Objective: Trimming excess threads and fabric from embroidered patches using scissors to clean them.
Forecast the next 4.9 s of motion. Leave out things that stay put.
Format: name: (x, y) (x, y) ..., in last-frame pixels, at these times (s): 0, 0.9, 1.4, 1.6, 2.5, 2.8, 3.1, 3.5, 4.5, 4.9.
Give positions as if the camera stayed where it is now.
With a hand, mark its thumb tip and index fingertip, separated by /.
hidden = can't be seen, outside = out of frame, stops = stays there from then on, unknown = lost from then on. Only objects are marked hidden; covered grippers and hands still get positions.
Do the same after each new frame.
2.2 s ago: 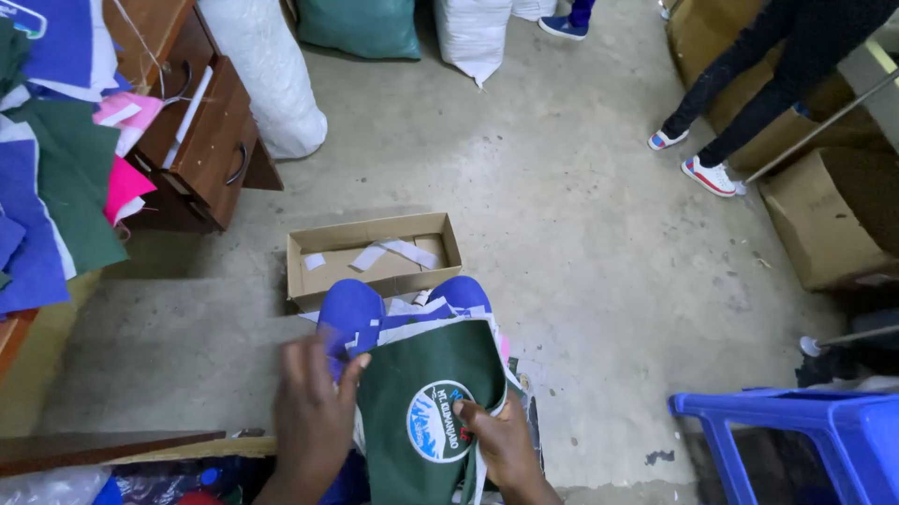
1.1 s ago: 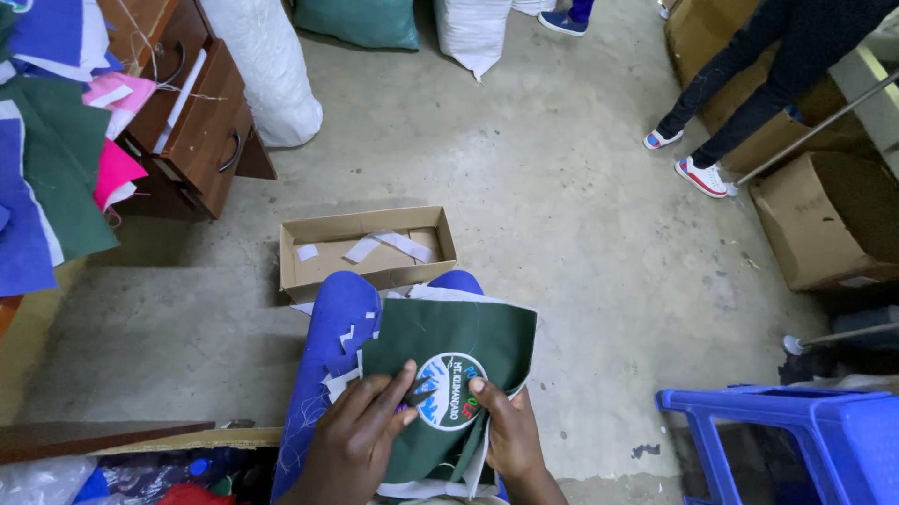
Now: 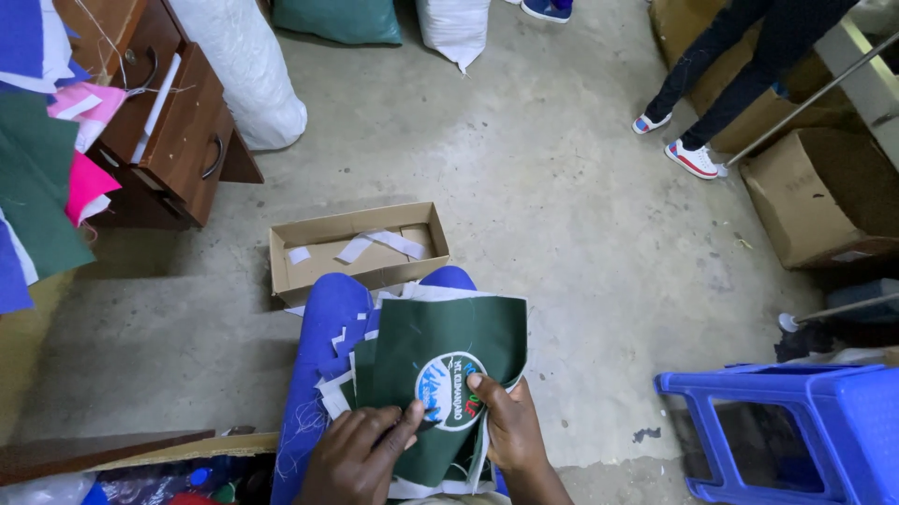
green fabric patch with round logo: (448, 384) (440, 397) (437, 399) (436, 398) (441, 401) (441, 390) (439, 394) (436, 397) hidden hidden
purple thread snips: (424, 415) (407, 408) (411, 407) (409, 405) (416, 413) (404, 422) (395, 431) (411, 404) outside hidden
left hand: (406, 441)/(419, 406) (392, 431)/(401, 392) (387, 433)/(406, 399) (383, 431)/(403, 397) (391, 439)/(409, 405) (416, 457)/(428, 419) (413, 447)/(434, 418) (402, 418)/(414, 385) outside outside
right hand: (477, 385)/(470, 351) (470, 393)/(459, 362) (466, 394)/(445, 382) (467, 393)/(450, 370) (472, 395)/(459, 358) (473, 389)/(450, 373) (483, 387)/(457, 363) (490, 378)/(460, 364) unknown

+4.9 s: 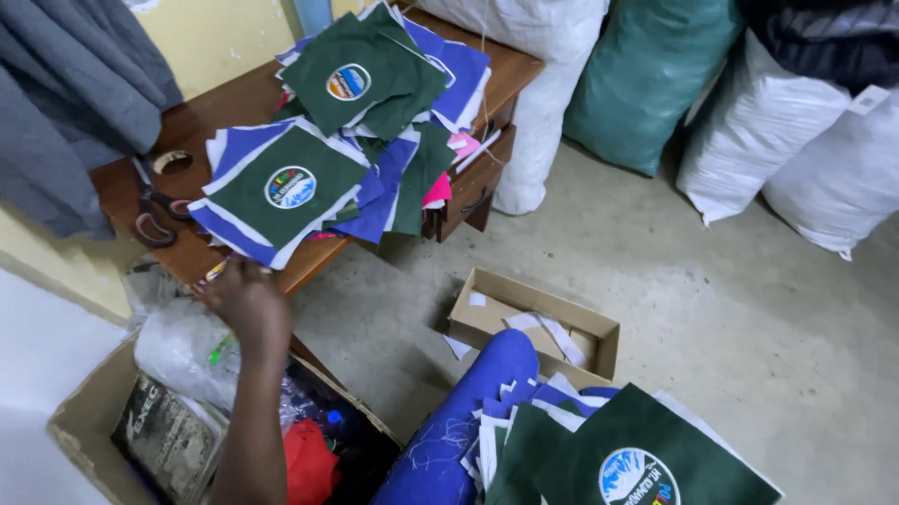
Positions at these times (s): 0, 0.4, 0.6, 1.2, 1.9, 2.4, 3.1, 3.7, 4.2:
green fabric patch with round logo: hidden outside (644, 485) (610, 483) (606, 487) (602, 491) (605, 494) (615, 497) (623, 498)
purple lighter: (212, 276) (311, 328) (381, 364) (590, 474) (593, 469) (595, 465) (598, 462) (600, 460) hidden

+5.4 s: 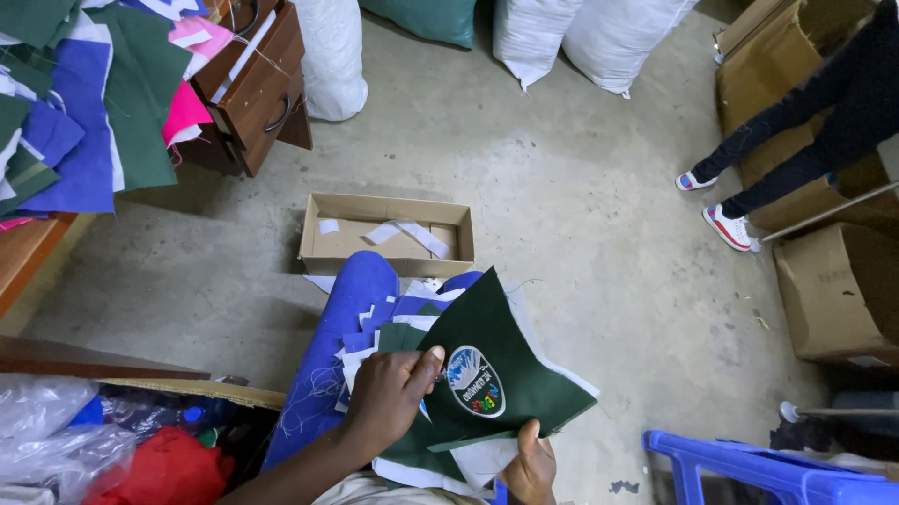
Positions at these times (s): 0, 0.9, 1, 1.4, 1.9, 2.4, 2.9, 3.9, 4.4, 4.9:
green fabric patch with round logo: (485, 379) (455, 380) (443, 396) (437, 395) (447, 374) (451, 373) (443, 376) hidden hidden hidden
purple thread snips: hidden hidden hidden outside outside outside outside (442, 425) (326, 350) (260, 344)
purple lighter: hidden (467, 434) (467, 428) (428, 389) outside outside stops
green fabric patch with round logo: (10, 123) (10, 123) (10, 123) (10, 123) (10, 123) (10, 123) (10, 123) (440, 362) (400, 371) (363, 337)
stack of blue and white fabric patches: hidden hidden hidden outside outside outside outside (413, 426) (484, 404) (426, 404)
left hand: (439, 352)/(425, 395) (460, 430)/(466, 457) (461, 447)/(475, 449) (420, 405)/(432, 389) outside outside outside (457, 422)/(470, 417) (364, 354)/(357, 335) (320, 351)/(315, 343)
right hand: (533, 425)/(513, 401) (500, 409)/(472, 393) (480, 412)/(470, 390) (467, 420)/(470, 380) (468, 381)/(477, 356) (472, 380)/(480, 360) (477, 372)/(486, 360) (485, 390)/(462, 385) (475, 404)/(471, 396) (495, 392)/(523, 364)

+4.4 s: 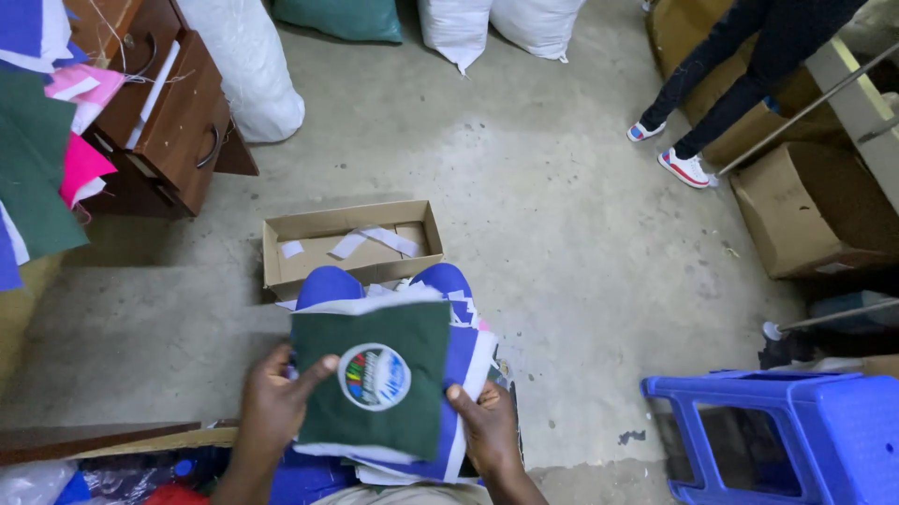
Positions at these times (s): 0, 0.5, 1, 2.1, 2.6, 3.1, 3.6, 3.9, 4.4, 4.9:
purple thread snips: (291, 370) (215, 378) (307, 338) (365, 402) (379, 410) (385, 412) (394, 407) (359, 388) (374, 406) (373, 405)
green fabric patch with round logo: (372, 376) (333, 350) (424, 379) (446, 388) (444, 395) (440, 372) (444, 368) (441, 381) (443, 386) (444, 389)
stack of blue and white fabric patches: (457, 393) (401, 404) (401, 404) hidden hidden hidden hidden hidden hidden hidden
left hand: (327, 367)/(319, 349) (275, 373)/(272, 366) (328, 350)/(303, 300) (389, 422)/(397, 382) (394, 428)/(407, 391) (408, 425)/(414, 388) (403, 423)/(416, 389) (366, 400)/(364, 363) (386, 414)/(391, 382) (387, 422)/(398, 387)
right hand: (451, 394)/(448, 386) (467, 378)/(492, 345) (438, 395)/(434, 368) (461, 398)/(456, 368) (460, 401)/(452, 369) (457, 383)/(452, 357) (463, 381)/(454, 365) (461, 391)/(454, 368) stops

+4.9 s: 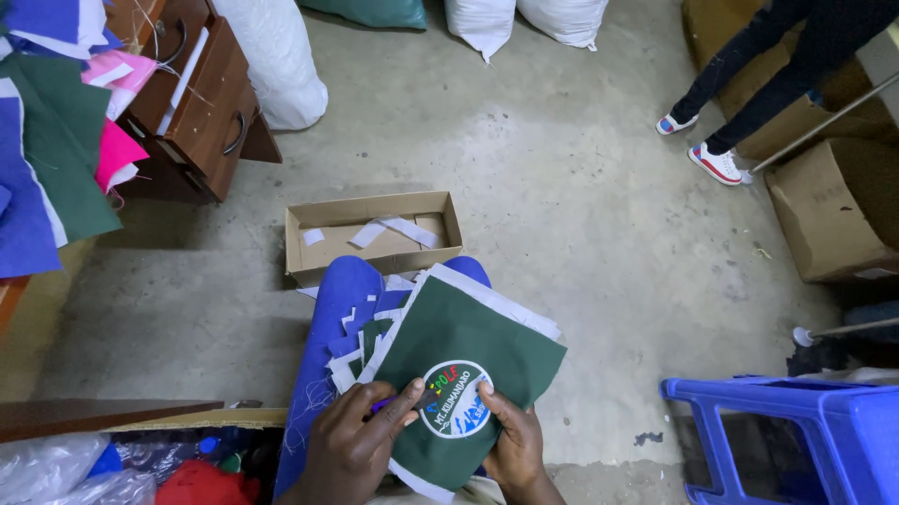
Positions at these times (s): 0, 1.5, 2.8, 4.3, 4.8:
right hand: (486, 393)/(478, 367) (491, 394)/(478, 370) (468, 414)/(468, 375) (462, 414)/(463, 369) (471, 395)/(463, 369)

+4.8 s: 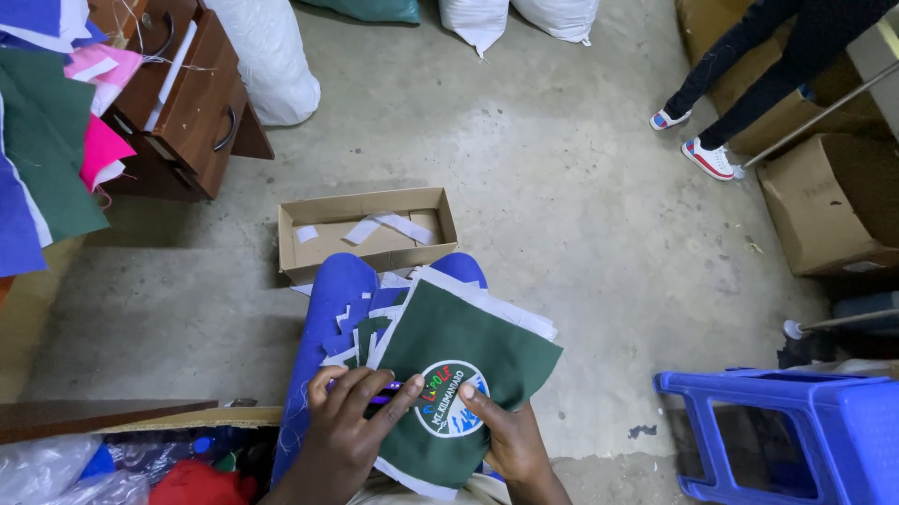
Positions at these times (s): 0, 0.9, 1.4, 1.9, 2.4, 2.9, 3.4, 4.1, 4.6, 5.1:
right hand: (467, 393)/(459, 367) (458, 406)/(456, 376) (455, 409)/(458, 375) (458, 407)/(460, 377) (451, 410)/(457, 375) (470, 390)/(470, 365) (470, 390)/(468, 366) (467, 391)/(466, 364) stops

